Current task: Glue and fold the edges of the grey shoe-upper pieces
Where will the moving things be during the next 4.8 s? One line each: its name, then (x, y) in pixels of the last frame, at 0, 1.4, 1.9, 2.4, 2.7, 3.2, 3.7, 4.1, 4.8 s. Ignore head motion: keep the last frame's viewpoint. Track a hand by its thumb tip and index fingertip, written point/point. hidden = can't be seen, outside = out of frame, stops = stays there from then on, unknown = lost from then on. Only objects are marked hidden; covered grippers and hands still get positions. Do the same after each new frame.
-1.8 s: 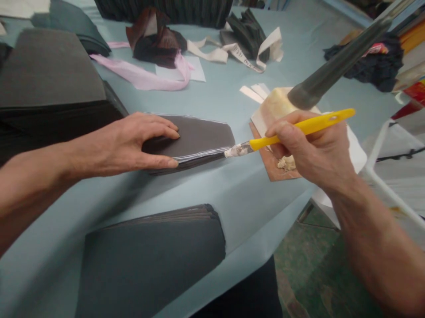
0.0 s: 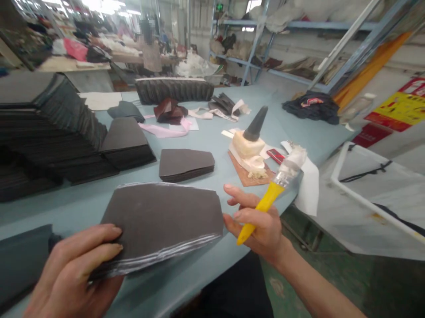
yellow-handled glue brush: (274, 192) (245, 238) (224, 205) (218, 202) (218, 204) stops
grey shoe-upper piece: (163, 223) (160, 289) (163, 225) (167, 224) (169, 227) stops
right hand: (222, 216)/(227, 223) (219, 249)/(227, 258) (206, 216)/(215, 214) (202, 213)/(212, 209) (205, 217)/(212, 212) (202, 221)/(215, 210) (203, 220)/(214, 212) stops

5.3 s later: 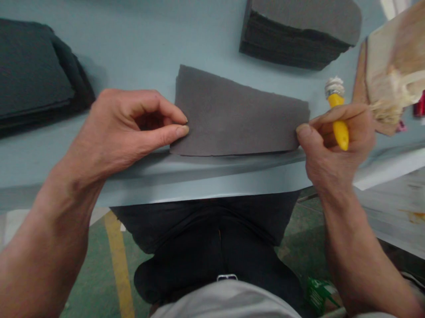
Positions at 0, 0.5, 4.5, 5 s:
yellow-handled glue brush: (337, 111) (339, 108) (341, 101) (338, 103)
right hand: (291, 129)/(318, 126) (294, 133)/(316, 127) (284, 129)/(302, 119) (284, 130)/(299, 120)

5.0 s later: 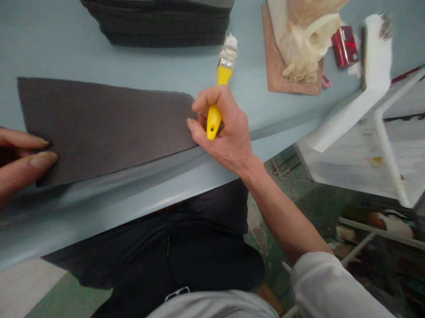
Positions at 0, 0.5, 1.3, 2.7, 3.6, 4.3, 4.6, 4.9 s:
yellow-handled glue brush: (222, 84) (226, 85) (218, 100) (221, 103) (165, 94) (169, 97) (162, 87) (138, 93)
grey shoe-upper piece: (113, 129) (129, 131) (128, 137) (122, 138) (111, 136) (120, 128) (123, 127) (118, 131)
right hand: (191, 125)/(192, 112) (195, 130)/(193, 120) (195, 129)/(201, 122) (198, 128)/(201, 126) (137, 134)/(128, 128) (141, 134)/(131, 131) (131, 131)/(123, 125) (111, 137)/(108, 128)

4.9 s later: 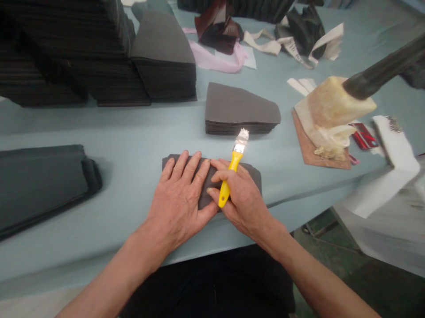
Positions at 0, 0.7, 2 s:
yellow-handled glue brush: (234, 166) (232, 164) (267, 157)
grey shoe-upper piece: (210, 184) (208, 179) (218, 181)
left hand: (214, 194)/(208, 162) (209, 189)/(206, 160) (206, 214)/(202, 163)
right hand: (210, 189)/(210, 183) (203, 188)/(208, 173) (243, 195)/(244, 177)

